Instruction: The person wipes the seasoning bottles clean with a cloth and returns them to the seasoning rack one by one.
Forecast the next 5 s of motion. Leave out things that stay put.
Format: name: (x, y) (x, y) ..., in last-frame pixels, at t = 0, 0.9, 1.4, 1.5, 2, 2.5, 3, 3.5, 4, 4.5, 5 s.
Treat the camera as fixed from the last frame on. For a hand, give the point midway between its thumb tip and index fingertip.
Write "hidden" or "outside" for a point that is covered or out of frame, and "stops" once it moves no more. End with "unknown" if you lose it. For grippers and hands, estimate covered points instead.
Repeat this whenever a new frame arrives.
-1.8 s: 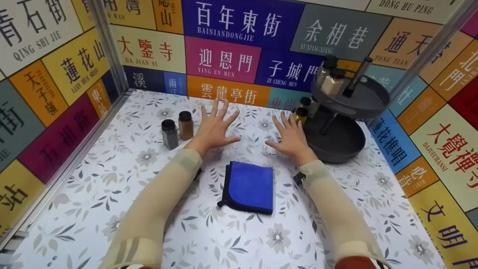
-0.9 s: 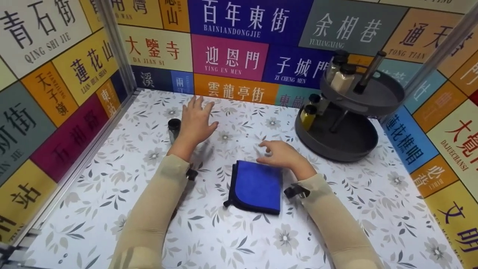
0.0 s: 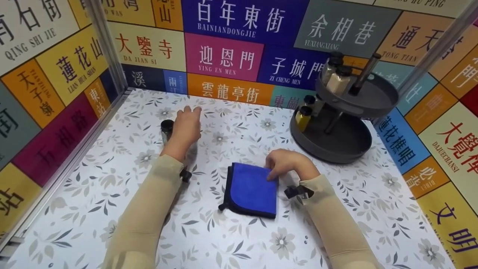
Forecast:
brown spice bottle with black cap: hidden (203, 124) (223, 122) (230, 124) (246, 135) (243, 131) (250, 139) (249, 135) (246, 141) (243, 138) (249, 142)
blue cloth with black trim: (252, 190) (254, 169) (265, 137) (265, 135) (257, 139) (252, 150) (262, 133) (256, 146) (257, 152) (254, 150) (259, 153)
left hand: (204, 115) (208, 117) (229, 116) (236, 119) (252, 129) (252, 126) (259, 135) (256, 132) (252, 135) (249, 134) (254, 139)
right hand: (273, 173) (272, 146) (283, 122) (283, 121) (270, 123) (261, 131) (270, 124) (269, 126) (263, 131) (262, 136) (266, 133)

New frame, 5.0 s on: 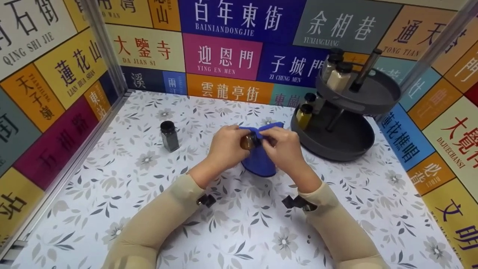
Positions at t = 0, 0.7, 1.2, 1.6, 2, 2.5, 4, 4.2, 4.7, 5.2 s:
brown spice bottle with black cap: (249, 142) (248, 141) (248, 141) (248, 141) (250, 145) (245, 137) (245, 141) (242, 139) (247, 142) (245, 132)
blue cloth with black trim: (259, 153) (258, 155) (262, 158) (257, 155) (265, 157) (256, 159) (254, 161) (256, 164) (262, 154) (245, 158)
left hand: (254, 138) (253, 139) (252, 138) (253, 136) (255, 140) (252, 133) (252, 140) (250, 138) (254, 143) (255, 125)

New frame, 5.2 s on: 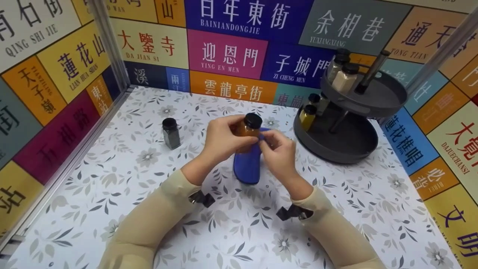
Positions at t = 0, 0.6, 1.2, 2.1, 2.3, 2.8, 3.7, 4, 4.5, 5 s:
brown spice bottle with black cap: (249, 132) (254, 138) (248, 132) (255, 137) (251, 133) (256, 138) (254, 135) (253, 135) (250, 131) (256, 137)
blue cloth with black trim: (248, 158) (265, 146) (254, 148) (259, 148) (252, 155) (262, 151) (260, 148) (262, 142) (252, 158) (267, 139)
left hand: (259, 124) (264, 132) (259, 126) (265, 131) (262, 126) (267, 132) (265, 128) (265, 128) (261, 123) (266, 129)
right hand: (263, 134) (276, 125) (267, 133) (274, 130) (269, 134) (279, 128) (277, 126) (277, 128) (268, 138) (279, 127)

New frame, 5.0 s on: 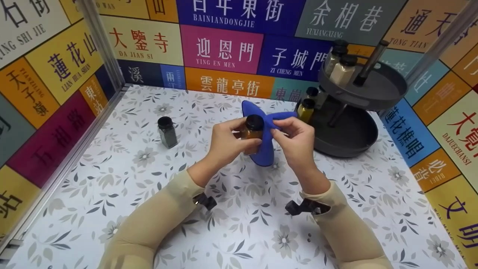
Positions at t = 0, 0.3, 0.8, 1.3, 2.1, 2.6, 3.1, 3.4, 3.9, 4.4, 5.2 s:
brown spice bottle with black cap: (252, 134) (244, 125) (253, 136) (247, 129) (250, 130) (249, 128) (250, 130) (247, 128) (251, 129) (246, 126) (250, 128)
blue cloth with black trim: (264, 136) (249, 152) (264, 133) (246, 155) (247, 156) (257, 155) (253, 148) (250, 160) (262, 136) (252, 159) (247, 158)
left hand: (263, 126) (255, 117) (264, 128) (258, 121) (260, 122) (258, 120) (259, 120) (257, 117) (260, 120) (257, 117) (260, 120)
right hand: (276, 123) (264, 133) (275, 124) (264, 131) (266, 130) (269, 129) (268, 126) (264, 134) (272, 126) (266, 131) (264, 130)

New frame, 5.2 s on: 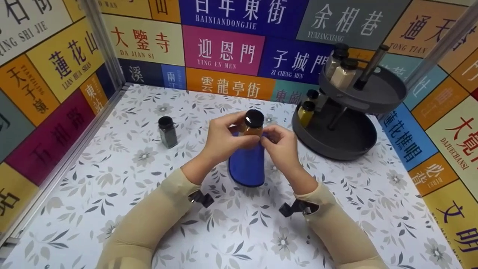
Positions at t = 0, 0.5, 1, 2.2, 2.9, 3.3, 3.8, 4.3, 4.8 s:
brown spice bottle with black cap: (251, 129) (255, 135) (241, 122) (241, 125) (235, 141) (234, 141) (235, 142) (237, 141) (252, 137)
blue cloth with black trim: (247, 159) (266, 139) (242, 160) (257, 157) (277, 137) (277, 137) (273, 139) (272, 140) (259, 149)
left hand: (261, 122) (265, 127) (250, 112) (250, 116) (241, 133) (240, 134) (239, 136) (243, 136) (260, 133)
right hand: (264, 131) (277, 123) (258, 136) (270, 131) (300, 111) (300, 112) (295, 114) (291, 115) (272, 122)

